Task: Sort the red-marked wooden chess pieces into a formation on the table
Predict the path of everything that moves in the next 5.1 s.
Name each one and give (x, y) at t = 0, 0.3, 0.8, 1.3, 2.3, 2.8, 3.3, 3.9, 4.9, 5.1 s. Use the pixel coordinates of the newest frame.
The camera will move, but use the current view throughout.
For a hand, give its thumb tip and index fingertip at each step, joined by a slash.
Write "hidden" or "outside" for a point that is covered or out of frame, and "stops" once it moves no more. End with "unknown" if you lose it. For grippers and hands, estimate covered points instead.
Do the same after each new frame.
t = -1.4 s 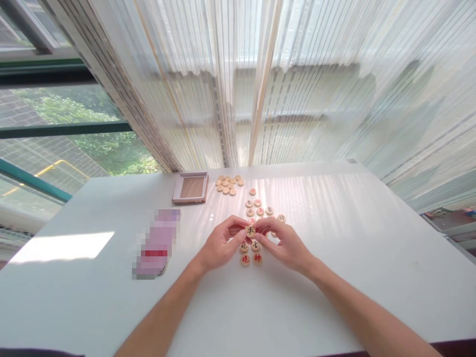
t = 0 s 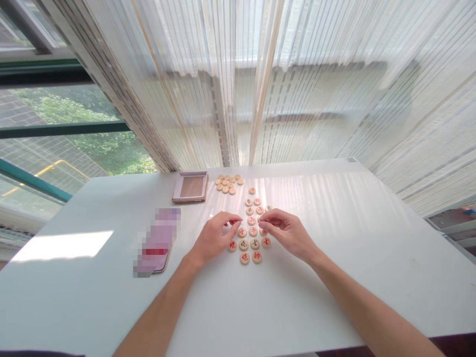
round wooden chess piece with black character: (262, 222) (256, 220) (242, 225) (231, 233) stops
left hand: (240, 224)/(243, 223) (244, 227)/(247, 220) (240, 226)/(242, 221) (232, 230)/(233, 231) (233, 231)/(234, 232) (232, 230)/(234, 228) (231, 227)/(234, 230) (224, 210)/(228, 207) (222, 197)/(226, 196) (227, 198)/(232, 192)
right hand: (261, 223)/(261, 223) (262, 223)/(254, 217) (260, 227)/(256, 223) (271, 214)/(267, 212) (294, 193)/(292, 193) (293, 193)/(292, 193) (293, 192)/(291, 193) (291, 193)/(290, 193) (292, 192)/(288, 193) (287, 198)/(284, 196)

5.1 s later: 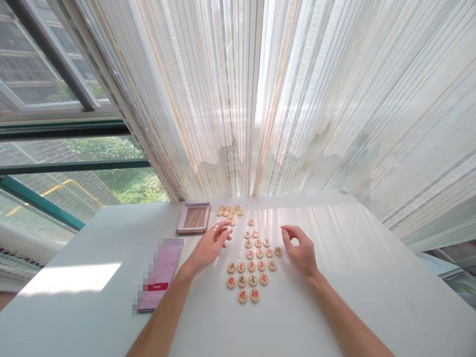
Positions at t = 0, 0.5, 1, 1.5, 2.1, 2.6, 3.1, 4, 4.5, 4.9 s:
round wooden chess piece with black character: (225, 227) (249, 258) (264, 250) (249, 255) (249, 263) (249, 262) (249, 263) (252, 270) (250, 266) (248, 263)
left hand: (228, 232)/(233, 226) (248, 264)/(248, 256) (232, 248)/(235, 243) (245, 261)/(248, 255) (248, 267)/(250, 258) (249, 269)/(249, 258) (249, 269)/(251, 259) (251, 279)/(256, 266) (248, 274)/(252, 261) (246, 269)/(249, 258)
right hand: (284, 233)/(281, 230) (257, 270)/(252, 257) (271, 253)/(266, 246) (263, 261)/(254, 254) (256, 271)/(250, 257) (256, 270)/(249, 258) (256, 267)/(249, 259) (253, 271)/(256, 269) (257, 264)/(253, 264) (255, 268)/(251, 260)

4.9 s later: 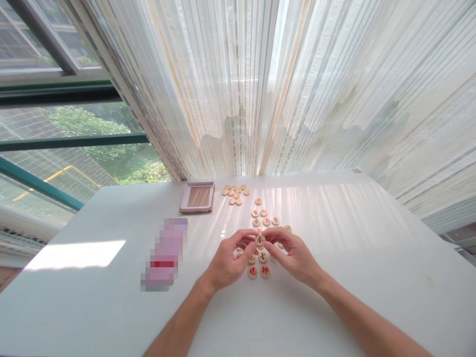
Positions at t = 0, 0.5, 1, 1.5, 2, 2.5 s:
right hand: (266, 245)/(262, 236) (264, 253)/(260, 246) (265, 250)/(260, 241) (268, 245)/(262, 236) (265, 245)/(265, 242) (268, 242)/(264, 240)

